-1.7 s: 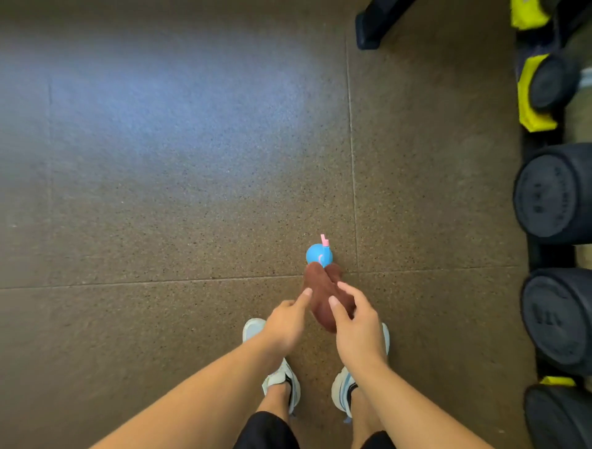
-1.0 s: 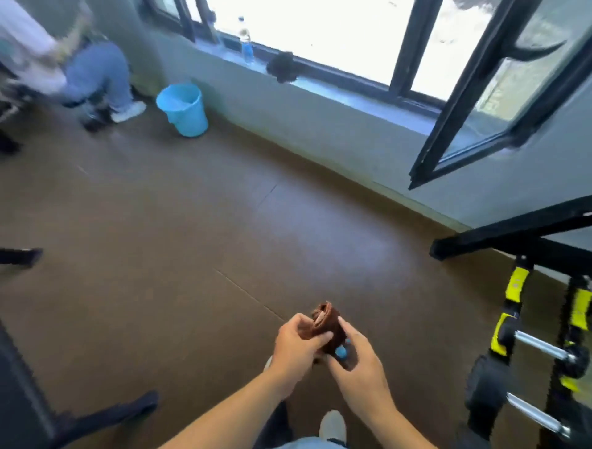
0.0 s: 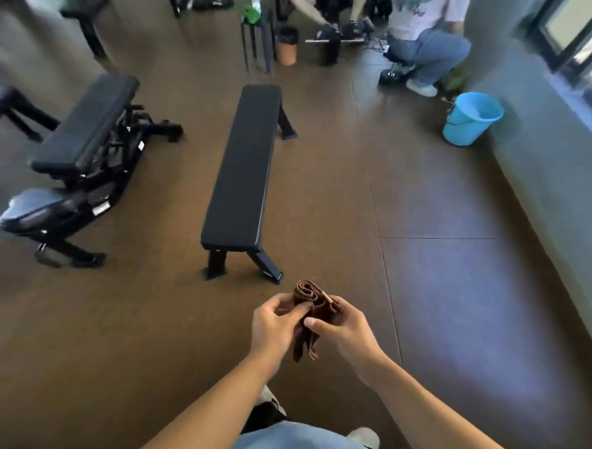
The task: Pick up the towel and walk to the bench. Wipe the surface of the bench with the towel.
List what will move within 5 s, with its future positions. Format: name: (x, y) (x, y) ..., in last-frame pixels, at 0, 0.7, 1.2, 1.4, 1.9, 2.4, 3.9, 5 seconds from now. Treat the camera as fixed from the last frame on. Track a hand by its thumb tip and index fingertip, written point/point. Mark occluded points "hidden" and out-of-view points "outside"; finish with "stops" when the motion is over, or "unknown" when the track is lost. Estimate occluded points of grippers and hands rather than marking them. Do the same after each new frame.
brown towel: (312, 313) (211, 241) (198, 172) (203, 181) (228, 225) (213, 227) (249, 214) (250, 200)
left hand: (308, 302)/(304, 298) (187, 215)/(202, 230) (187, 183)/(188, 178) (206, 199)/(204, 192) (210, 229)/(206, 229) (195, 232)/(191, 233) (220, 222)/(198, 231) (251, 215)/(227, 213)
right hand: (308, 317)/(312, 305) (218, 214)/(217, 216) (209, 163)/(202, 164) (221, 179)/(216, 181) (226, 214)/(225, 204) (202, 237)/(194, 231) (259, 221)/(243, 221) (248, 205)/(241, 197)

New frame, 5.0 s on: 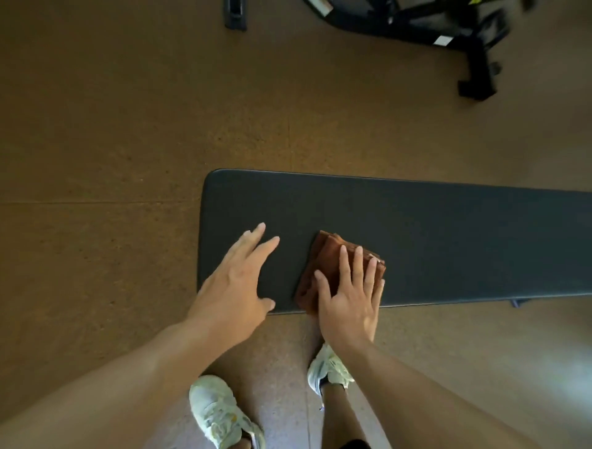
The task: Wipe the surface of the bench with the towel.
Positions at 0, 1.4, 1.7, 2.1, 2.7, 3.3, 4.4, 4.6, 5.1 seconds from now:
brown towel: (338, 273) (392, 239) (399, 217) (386, 247) (408, 283) (455, 244) (467, 230) (442, 203) (512, 263)
left hand: (277, 298)/(274, 227) (331, 278)/(314, 198) (329, 280)/(311, 198) (312, 351)/(272, 313) (382, 315)/(360, 270) (446, 287)/(403, 214) (439, 289)/(402, 216) (441, 290)/(404, 216) (448, 288)/(411, 212)
right hand: (321, 272)/(344, 247) (393, 258)/(376, 225) (388, 231)/(385, 201) (377, 250)/(383, 223) (405, 304)/(397, 271) (452, 265)/(443, 234) (448, 238)/(450, 206) (423, 209)/(422, 181) (503, 270)/(498, 241)

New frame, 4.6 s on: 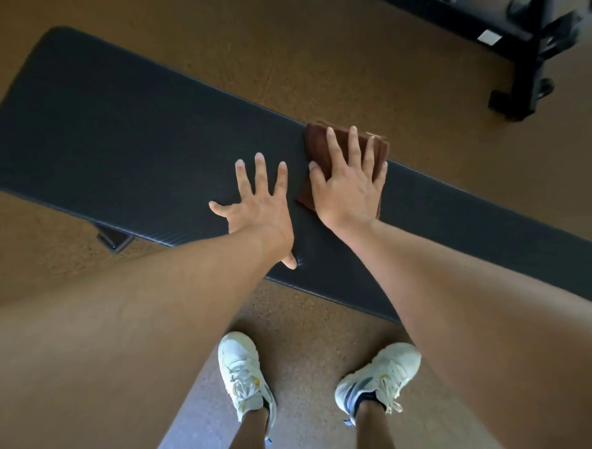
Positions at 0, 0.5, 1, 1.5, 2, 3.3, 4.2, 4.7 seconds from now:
brown towel: (344, 167) (405, 270) (420, 297) (484, 260) (526, 241) (503, 228) (589, 272) outside
left hand: (296, 268)/(279, 159) (301, 267)/(283, 153) (303, 268)/(337, 166) (427, 280)/(466, 193) (481, 300)/(473, 205) (440, 316)/(408, 258) (557, 342)/(580, 253) outside
right hand: (312, 163)/(329, 132) (389, 275)/(398, 237) (401, 322)/(410, 275) (459, 275)/(475, 234) (512, 242)/(520, 204) (486, 225)/(499, 196) (578, 282)/(585, 252) outside

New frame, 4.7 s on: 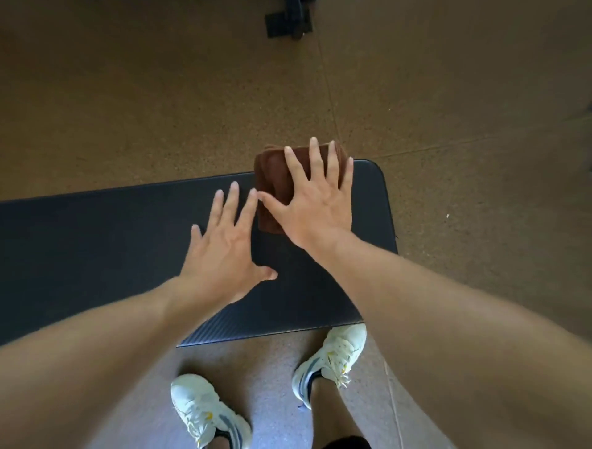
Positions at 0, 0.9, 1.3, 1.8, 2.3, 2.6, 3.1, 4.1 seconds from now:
brown towel: (298, 187) (380, 241) (375, 227) (377, 240) (378, 245) (376, 297) (314, 244) (337, 244)
left hand: (278, 271)/(250, 184) (318, 286)/(297, 171) (317, 284)/(295, 171) (313, 282)/(293, 174) (327, 245)/(330, 253) (294, 270)/(310, 270) (234, 268)/(199, 217) (221, 304)/(185, 202)
right hand: (266, 189)/(293, 149) (370, 252)/(394, 215) (367, 221)/(400, 186) (376, 245)/(393, 210) (404, 236)/(383, 214) (465, 259)/(442, 246) (332, 218)/(382, 193) (334, 216)/(358, 197)

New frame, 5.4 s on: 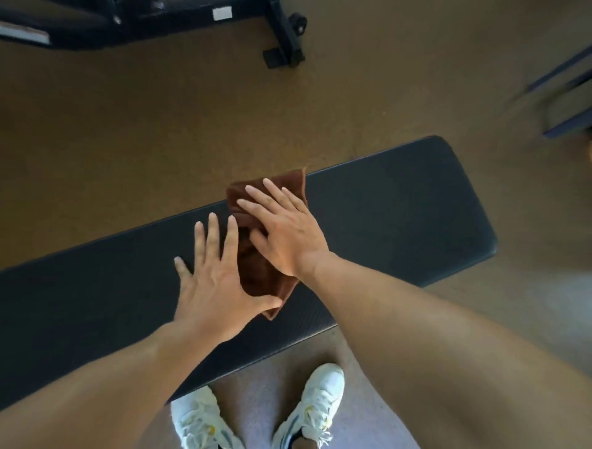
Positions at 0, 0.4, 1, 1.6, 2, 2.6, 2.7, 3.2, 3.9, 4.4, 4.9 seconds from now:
brown towel: (266, 241) (446, 236) (390, 271) (41, 372) (121, 310) (360, 243) (334, 254) (113, 292) outside outside outside
left hand: (281, 292)/(228, 212) (342, 307)/(315, 210) (322, 310)/(302, 236) outside (35, 328)/outside (101, 347)/(81, 264) (98, 347)/(77, 262) outside outside outside outside
right hand: (254, 228)/(245, 199) (457, 221)/(462, 199) (375, 275)/(376, 248) outside (90, 286)/(95, 247) (354, 217)/(385, 210) (324, 229)/(358, 222) (69, 293)/(114, 247) outside outside outside

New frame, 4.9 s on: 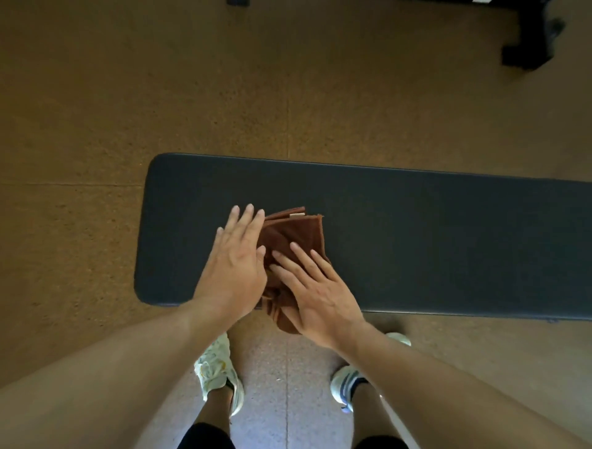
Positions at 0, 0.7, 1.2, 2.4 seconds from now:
brown towel: (292, 267) (587, 272) (269, 228) outside
left hand: (262, 242)/(259, 204) (387, 283)/(319, 221) (235, 289)/(191, 252) outside
right hand: (284, 300)/(276, 263) (572, 257)/outside (240, 240)/(248, 202) outside

